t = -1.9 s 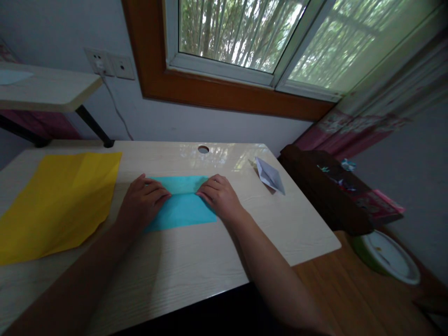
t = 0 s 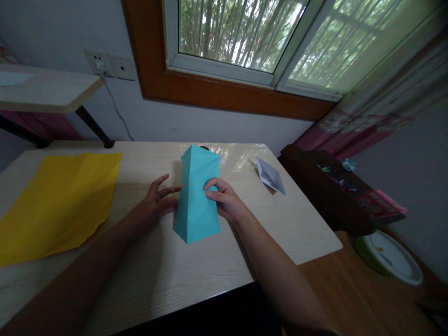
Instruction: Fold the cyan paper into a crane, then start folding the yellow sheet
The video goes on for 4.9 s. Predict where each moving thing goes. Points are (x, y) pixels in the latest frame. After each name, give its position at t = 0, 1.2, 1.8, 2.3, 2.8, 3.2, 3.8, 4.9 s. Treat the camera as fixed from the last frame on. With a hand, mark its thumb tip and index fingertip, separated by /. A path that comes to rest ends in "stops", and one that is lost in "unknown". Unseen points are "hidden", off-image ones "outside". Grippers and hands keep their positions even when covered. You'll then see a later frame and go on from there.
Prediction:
cyan paper: (196, 193) (179, 189) (179, 188) (179, 195) (179, 195) (183, 204) stops
left hand: (175, 194)/(169, 176) (163, 186)/(159, 184) (163, 187)/(156, 185) (167, 189)/(163, 184) (174, 198)/(174, 182) (174, 195)/(174, 192) (169, 189)/(169, 188) (173, 196)/(173, 193)
right hand: (206, 195)/(207, 189) (197, 191)/(197, 180) (194, 193)/(194, 178) (196, 191)/(193, 191) (196, 193)/(193, 189) (194, 197)/(194, 192) (189, 210)/(188, 187) (193, 194)/(192, 195)

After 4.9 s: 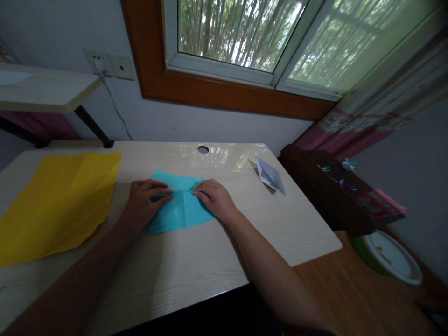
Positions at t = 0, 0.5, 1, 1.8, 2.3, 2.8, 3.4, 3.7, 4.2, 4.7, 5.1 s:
cyan paper: (182, 201) (179, 203) (178, 205) (185, 207) (194, 186) (191, 183) (184, 190) (184, 191) (185, 201) (183, 200) (183, 204)
left hand: (172, 196)/(172, 193) (174, 198)/(176, 197) (171, 196)/(174, 195) (166, 199)/(174, 198) (165, 187)/(155, 168) (175, 199)/(162, 169) unknown
right hand: (193, 194)/(192, 195) (189, 197)/(188, 197) (191, 196)/(191, 196) (198, 199)/(190, 184) (205, 188)/(204, 174) (204, 189)/(205, 173) (198, 190)/(198, 179) (198, 189)/(200, 185) (194, 194)/(194, 193) (189, 200)/(185, 200) (184, 205)/(182, 199)

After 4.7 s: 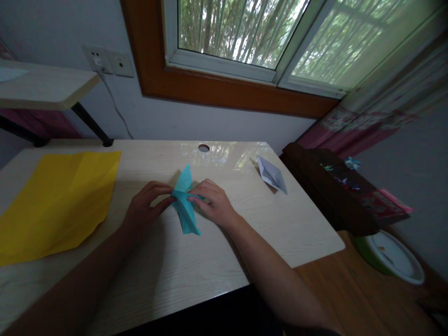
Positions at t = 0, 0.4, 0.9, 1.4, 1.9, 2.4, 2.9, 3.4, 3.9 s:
cyan paper: (183, 199) (184, 203) (184, 204) (181, 217) (185, 212) (181, 213) (177, 219) (179, 205) (180, 192)
right hand: (189, 199)/(185, 199) (185, 204)/(183, 198) (190, 200)/(189, 199) (187, 203)/(190, 206) (187, 200)/(190, 202) (185, 199)/(184, 193) (182, 205)/(183, 187) (188, 196)/(194, 181) (184, 201)/(189, 187)

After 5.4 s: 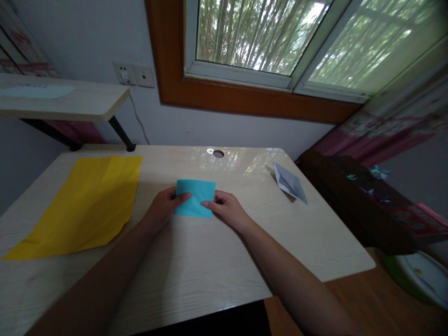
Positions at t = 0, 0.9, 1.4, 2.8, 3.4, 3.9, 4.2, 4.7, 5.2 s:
cyan paper: (195, 199) (189, 203) (200, 204) (202, 208) (205, 207) (209, 202) (209, 201) (201, 211) (206, 201)
left hand: (192, 194)/(192, 195) (180, 184)/(179, 185) (193, 195)/(190, 182) (191, 197)/(188, 203) (200, 209)/(198, 191) (201, 210)/(200, 213) (198, 205)/(198, 213) (192, 196)/(189, 208) (198, 204)/(194, 187)
right hand: (204, 204)/(208, 206) (201, 219)/(207, 219) (203, 207)/(206, 213) (213, 193)/(208, 190) (211, 194)/(210, 201) (222, 184)/(223, 196) (224, 183)/(223, 195) (214, 191)/(215, 203) (222, 184)/(221, 196)

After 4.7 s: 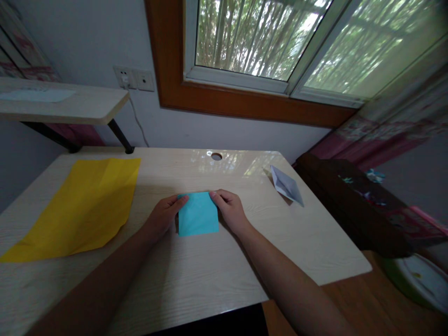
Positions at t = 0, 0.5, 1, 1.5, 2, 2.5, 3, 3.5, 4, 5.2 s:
cyan paper: (198, 214) (204, 204) (194, 192) (195, 192) (202, 196) (202, 195) (204, 195) (207, 193) (201, 197) (196, 195)
left hand: (189, 198)/(186, 210) (196, 206)/(191, 190) (184, 194)/(178, 177) (182, 196)/(188, 193) (195, 213)/(194, 209) (192, 208)/(190, 198) (194, 208)/(194, 195) (193, 208)/(194, 192) (193, 208)/(198, 204) (190, 203)/(192, 200)
right hand: (211, 193)/(212, 206) (219, 187)/(218, 198) (218, 190)/(214, 179) (203, 207)/(199, 199) (206, 200)/(207, 201) (209, 195)/(215, 187) (216, 190)/(221, 181) (217, 188)/(222, 179) (210, 195)/(209, 188) (208, 198)/(207, 190)

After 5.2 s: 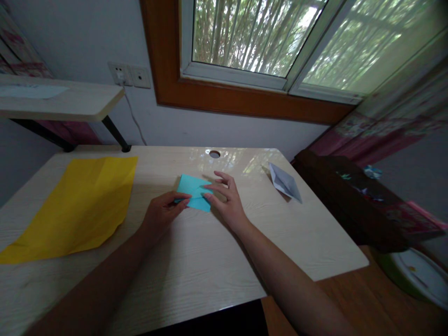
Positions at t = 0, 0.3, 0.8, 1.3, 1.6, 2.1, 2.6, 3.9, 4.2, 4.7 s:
cyan paper: (194, 193) (194, 198) (195, 202) (195, 204) (196, 205) (196, 206) (195, 202) (193, 198) stops
left hand: (188, 202)/(189, 198) (190, 204)/(191, 202) (191, 206)/(192, 203) (191, 205)/(190, 202) (192, 206)/(192, 204) (192, 207)/(192, 206) (188, 198)/(186, 198) (181, 192)/(179, 193) stops
right hand: (206, 196)/(205, 188) (200, 204)/(196, 200) (201, 206)/(198, 204) (200, 206)/(199, 204) (199, 207)/(198, 205) (199, 208)/(198, 206) (203, 203)/(202, 202) (209, 197)/(207, 195) stops

